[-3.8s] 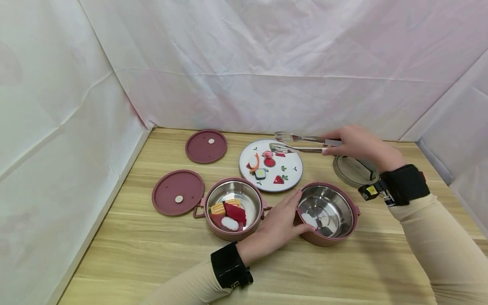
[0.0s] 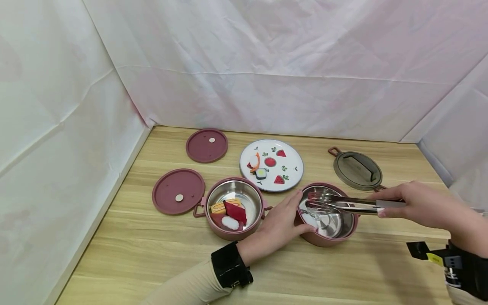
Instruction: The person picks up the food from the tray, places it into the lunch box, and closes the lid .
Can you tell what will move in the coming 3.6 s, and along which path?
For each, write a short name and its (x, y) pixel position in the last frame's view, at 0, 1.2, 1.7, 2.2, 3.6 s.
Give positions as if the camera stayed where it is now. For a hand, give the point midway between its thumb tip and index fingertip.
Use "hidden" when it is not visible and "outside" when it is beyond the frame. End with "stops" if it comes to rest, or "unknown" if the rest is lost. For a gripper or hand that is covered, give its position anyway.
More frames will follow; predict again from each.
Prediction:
metal tongs: (361, 206) (354, 207) (356, 205) (363, 198) (324, 167)
small pink toy food: (313, 200) (306, 205) stops
right hand: (373, 207) (363, 210) (368, 207) (374, 202) (331, 168)

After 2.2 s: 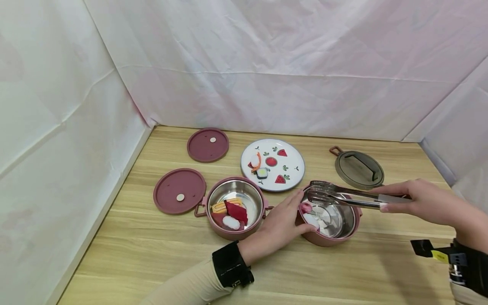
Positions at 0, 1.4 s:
metal tongs: (364, 198) (325, 166)
right hand: (376, 202) (332, 167)

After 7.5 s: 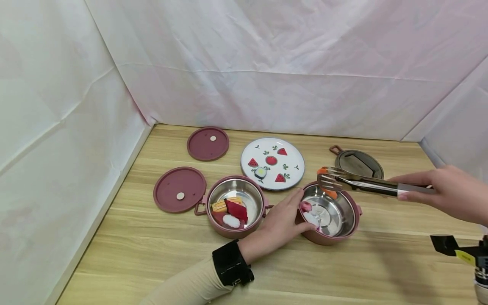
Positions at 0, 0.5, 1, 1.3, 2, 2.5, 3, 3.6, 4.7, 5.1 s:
metal tongs: (380, 186) (379, 204) (370, 213) (368, 213) (370, 214) (378, 197) (343, 172) (308, 171) stops
orange and white nigiri sushi: (327, 183) (328, 204) (325, 217) stops
right hand: (395, 189) (391, 208) (384, 217) (382, 219) (383, 219) (389, 200) (352, 176) (312, 172) (304, 175) (307, 174)

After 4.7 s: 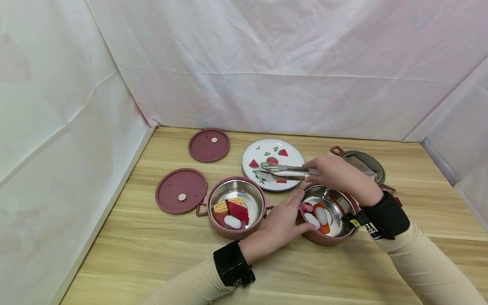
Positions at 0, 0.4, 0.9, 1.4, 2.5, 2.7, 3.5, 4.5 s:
metal tongs: (305, 173) (305, 172) (319, 173) (348, 177) (375, 212) (374, 212) (383, 198) (342, 177)
dark maki sushi roll: (262, 175) (264, 172) (274, 168) (298, 171) (322, 200) (320, 199) (312, 198) (312, 198)
right hand: (305, 176) (308, 174) (324, 176) (355, 181) (391, 217) (388, 216) (395, 202) (349, 180)

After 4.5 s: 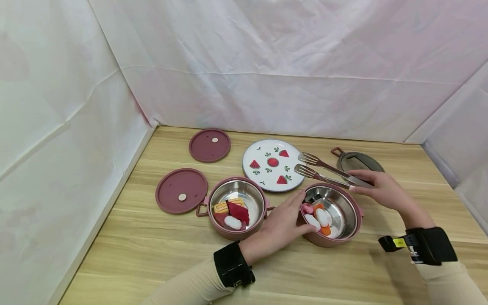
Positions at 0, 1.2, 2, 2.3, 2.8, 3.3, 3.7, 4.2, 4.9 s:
right hand: (350, 181) (341, 184) (344, 180) (350, 180) (348, 210) (345, 213) stops

